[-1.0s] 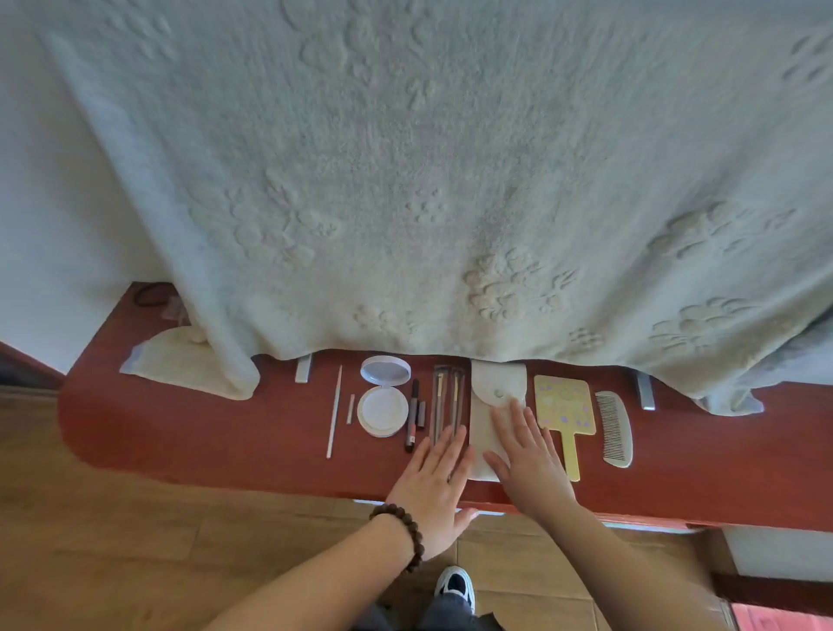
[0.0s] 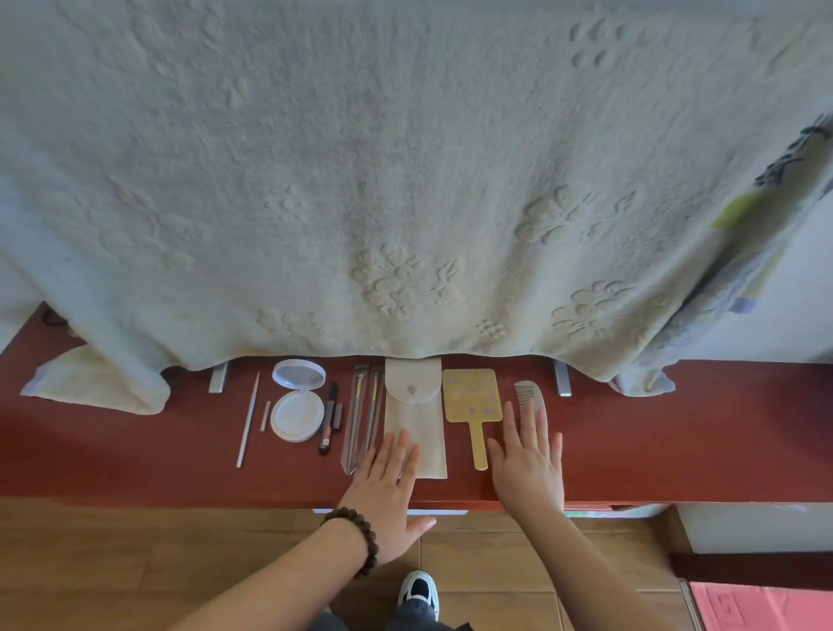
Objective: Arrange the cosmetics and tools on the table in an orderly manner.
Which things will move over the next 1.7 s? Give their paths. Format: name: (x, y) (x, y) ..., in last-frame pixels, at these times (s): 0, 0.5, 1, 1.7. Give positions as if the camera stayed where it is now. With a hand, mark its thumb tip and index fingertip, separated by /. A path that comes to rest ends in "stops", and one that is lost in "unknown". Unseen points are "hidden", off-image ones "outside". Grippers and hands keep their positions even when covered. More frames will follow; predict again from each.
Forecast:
right hand: (492, 435)/(511, 400) (489, 443)/(498, 404) (471, 442)/(480, 405) (510, 430)/(524, 400)

